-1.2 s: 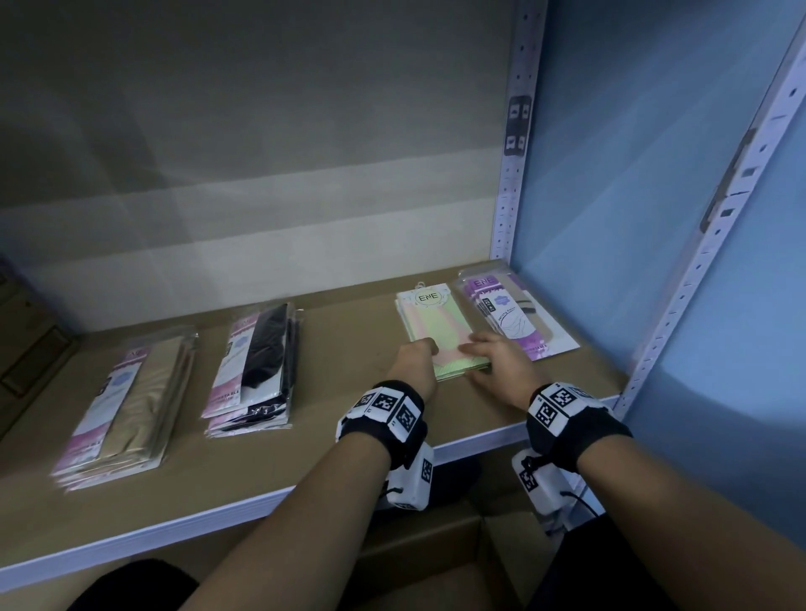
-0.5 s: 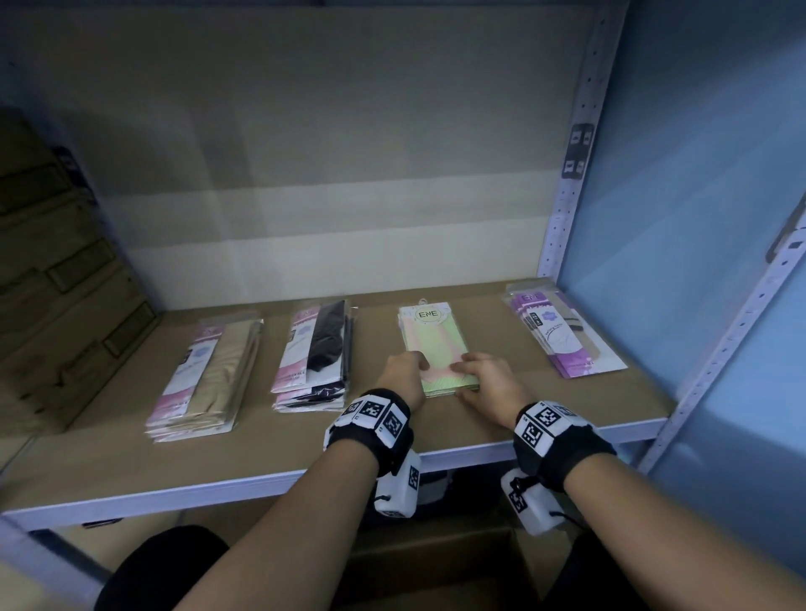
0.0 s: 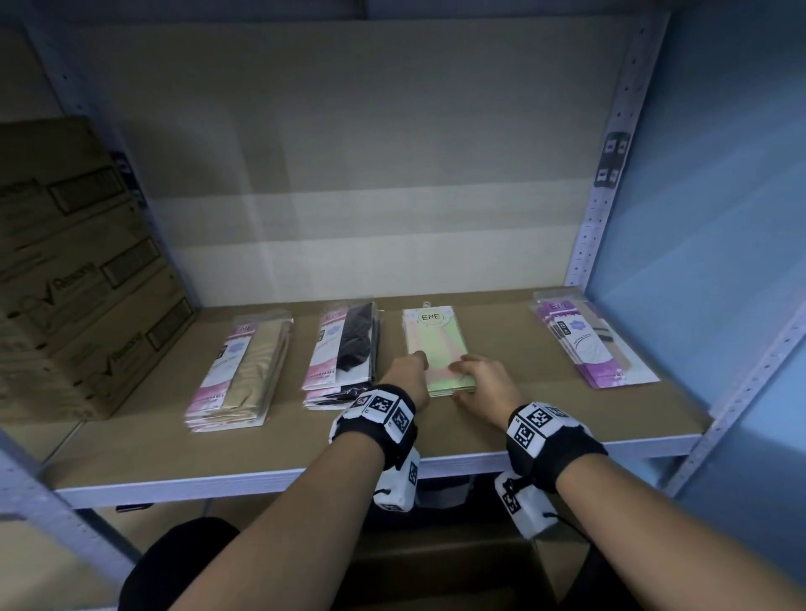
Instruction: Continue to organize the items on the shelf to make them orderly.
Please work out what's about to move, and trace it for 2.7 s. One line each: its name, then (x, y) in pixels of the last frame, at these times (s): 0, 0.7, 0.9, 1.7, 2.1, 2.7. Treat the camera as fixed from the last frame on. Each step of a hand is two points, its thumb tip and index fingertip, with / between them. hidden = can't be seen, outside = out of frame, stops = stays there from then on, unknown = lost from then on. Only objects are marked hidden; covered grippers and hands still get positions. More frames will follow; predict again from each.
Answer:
purple and white stocking packs: (591, 340) (586, 336) (588, 332) (581, 335) (546, 338) (514, 338)
left hand: (416, 388)/(423, 366) (592, 377)/(582, 357) (622, 380)/(601, 357) (594, 371)/(581, 356) (565, 379)/(552, 373) (524, 370)/(513, 363)
right hand: (457, 392)/(452, 364) (623, 386)/(613, 370) (631, 384)/(623, 369) (621, 381)/(611, 369) (585, 382)/(575, 370) (547, 380)/(542, 361)

